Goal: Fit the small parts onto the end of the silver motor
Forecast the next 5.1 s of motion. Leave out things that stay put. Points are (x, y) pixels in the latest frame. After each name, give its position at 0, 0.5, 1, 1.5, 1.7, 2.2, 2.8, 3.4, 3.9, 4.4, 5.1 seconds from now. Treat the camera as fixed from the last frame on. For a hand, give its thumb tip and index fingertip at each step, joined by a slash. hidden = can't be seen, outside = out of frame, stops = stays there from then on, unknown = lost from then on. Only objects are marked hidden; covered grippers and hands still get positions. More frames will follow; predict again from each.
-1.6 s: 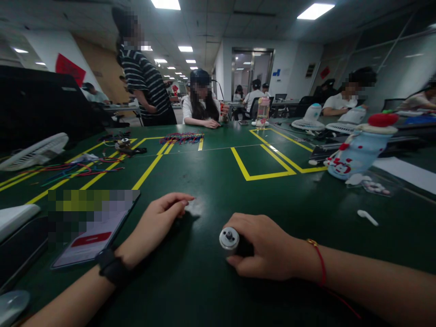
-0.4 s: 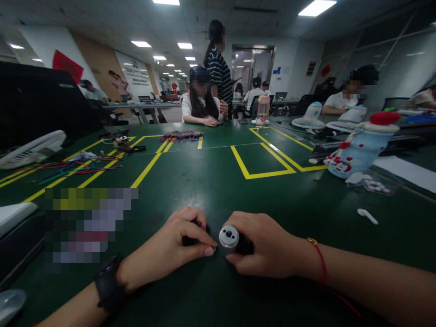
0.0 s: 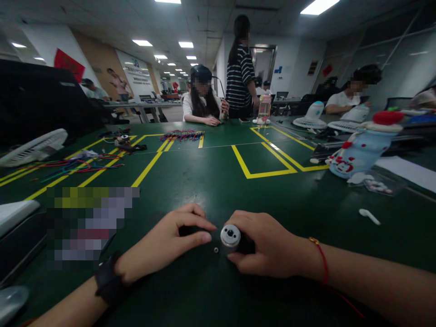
small metal gear: (216, 250) (216, 250) (221, 230) (227, 233) (229, 233) (229, 233) (229, 227) (214, 251) (215, 252) (218, 234) (226, 232)
left hand: (210, 233)/(215, 233) (190, 200)/(194, 202) (219, 235)/(224, 234) (231, 238)/(243, 234) (214, 219)/(221, 204) (190, 197)/(194, 196) (224, 227)/(231, 228) (214, 248)/(221, 243) (194, 208)/(196, 210) (217, 239)/(222, 239) (229, 262)/(227, 224)

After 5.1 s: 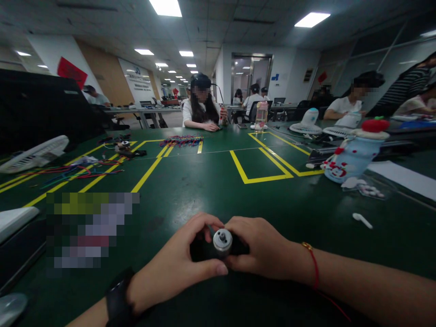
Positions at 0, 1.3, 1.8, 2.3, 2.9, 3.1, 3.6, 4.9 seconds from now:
silver cylindrical motor: (222, 243) (197, 243) (191, 254) (204, 254) (205, 253) (206, 254) (207, 254) (205, 251)
small metal gear: (222, 237) (225, 253) (221, 258) (206, 245) (208, 245) (208, 245) (208, 246) (229, 242)
left hand: (224, 265)/(223, 229) (197, 257)/(201, 240) (186, 275)/(195, 259) (210, 276)/(209, 256) (213, 276)/(211, 256) (216, 275)/(215, 255) (209, 275)/(210, 257) (210, 269)/(210, 251)
right hand: (226, 265)/(225, 244) (229, 260)/(223, 254) (244, 197)/(243, 202) (210, 251)/(206, 241) (208, 252)/(206, 247) (208, 253)/(206, 245) (232, 223)/(224, 212) (234, 246)/(231, 242)

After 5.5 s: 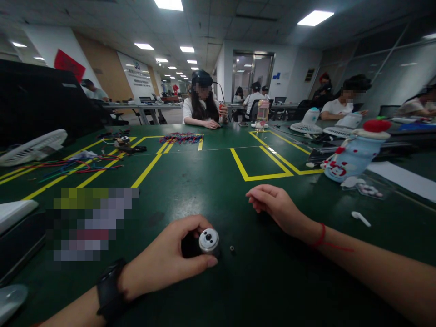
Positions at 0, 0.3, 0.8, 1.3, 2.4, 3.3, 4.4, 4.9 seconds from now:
small metal gear: (232, 249) (232, 249) (213, 238) (210, 240) (214, 234) (231, 248) (211, 234) (211, 236)
right hand: (250, 193)/(246, 199) (243, 210)/(240, 213) (220, 244)/(213, 238) (211, 248)/(207, 239) (217, 240)/(213, 235) (244, 203)/(242, 208) (214, 243)/(210, 238) (249, 188)/(247, 196)

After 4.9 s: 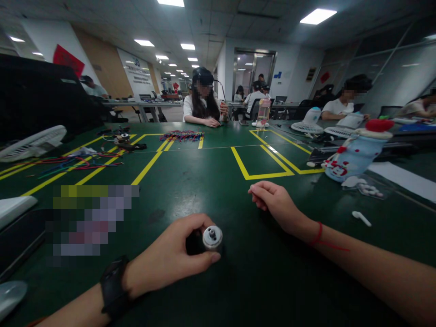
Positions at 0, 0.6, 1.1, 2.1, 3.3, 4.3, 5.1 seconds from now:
small metal gear: (213, 233) (213, 233) (215, 233) (236, 245) (215, 229) (216, 229) (232, 243)
left hand: (215, 255)/(217, 241) (218, 255)/(218, 242) (221, 255)/(219, 241) (217, 252)/(217, 241) (220, 253)/(222, 234) (221, 250)/(222, 236) (218, 251)/(222, 238)
right hand: (252, 185)/(250, 194) (227, 222)/(222, 218) (217, 239)/(212, 230) (248, 200)/(250, 206) (218, 235)/(213, 231) (247, 191)/(246, 196) (238, 247)/(234, 244)

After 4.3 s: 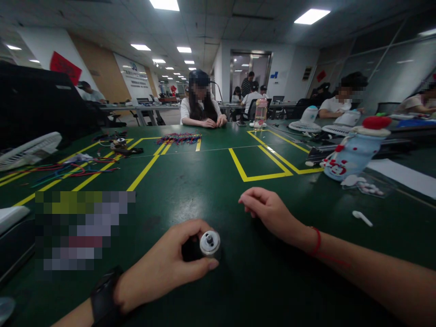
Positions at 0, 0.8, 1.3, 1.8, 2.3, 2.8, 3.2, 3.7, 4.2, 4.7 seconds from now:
small metal gear: (210, 239) (227, 254) (230, 255) (230, 255) (215, 234) (212, 240) (212, 240) (212, 240) (229, 244) (230, 259)
right hand: (242, 197)/(242, 203) (233, 258)/(229, 255) (241, 213)/(239, 216) (239, 258)/(230, 241) (220, 241)/(214, 235) (234, 213)/(237, 223) (258, 181)/(255, 190) (231, 221)/(226, 220) (231, 249)/(228, 244) (235, 268)/(226, 256)

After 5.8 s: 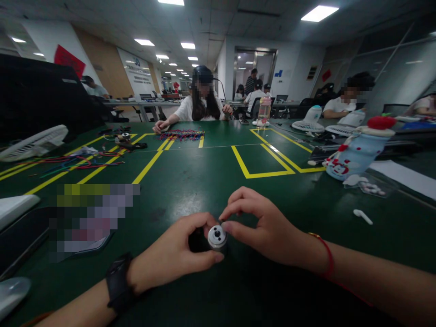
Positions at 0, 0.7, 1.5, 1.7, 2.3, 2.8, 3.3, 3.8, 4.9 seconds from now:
small metal gear: (221, 223) (218, 232) (226, 215) (232, 243) (235, 246) (235, 246) (226, 227) (217, 233) (229, 228)
right hand: (227, 227)/(221, 223) (255, 183)/(251, 192) (230, 221)/(227, 219) (239, 246)/(234, 241) (248, 200)/(245, 206) (233, 224)/(228, 223) (229, 235)/(226, 228) (238, 208)/(235, 212) (234, 233)/(229, 229)

